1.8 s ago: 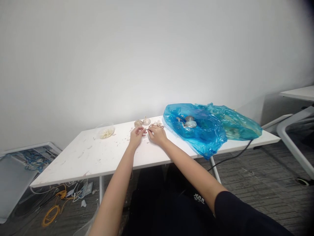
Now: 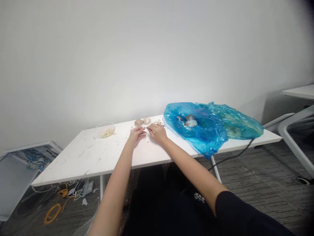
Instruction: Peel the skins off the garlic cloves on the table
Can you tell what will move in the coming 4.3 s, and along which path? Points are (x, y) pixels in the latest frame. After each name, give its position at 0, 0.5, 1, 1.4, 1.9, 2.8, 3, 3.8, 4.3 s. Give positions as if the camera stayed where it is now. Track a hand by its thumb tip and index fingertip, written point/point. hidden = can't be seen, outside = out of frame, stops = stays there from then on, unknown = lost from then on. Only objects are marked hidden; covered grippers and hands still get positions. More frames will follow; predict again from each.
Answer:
left hand: (144, 129)/(143, 129) (143, 129)/(142, 129) (144, 129)/(143, 128) (144, 129)/(143, 129) (145, 129)/(143, 129) (144, 129)/(142, 129) (145, 129)/(143, 129) (143, 128)/(141, 128) (140, 126)/(138, 126)

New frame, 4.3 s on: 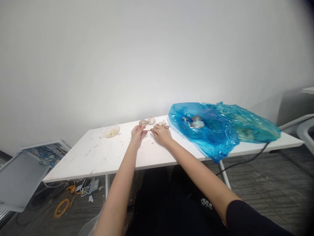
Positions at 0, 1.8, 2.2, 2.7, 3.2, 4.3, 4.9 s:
garlic clove: hidden hidden (153, 123) (140, 127) (135, 146) stops
left hand: (144, 126)/(142, 126) (164, 139)/(163, 141) (153, 124)/(155, 125) (141, 128)/(143, 129) (139, 131)/(138, 136) (140, 133)/(141, 132) (136, 147)/(136, 146)
right hand: (152, 131)/(151, 131) (167, 134)/(167, 128) (155, 136)/(154, 140) (151, 133)/(150, 134) (151, 130)/(149, 131) stops

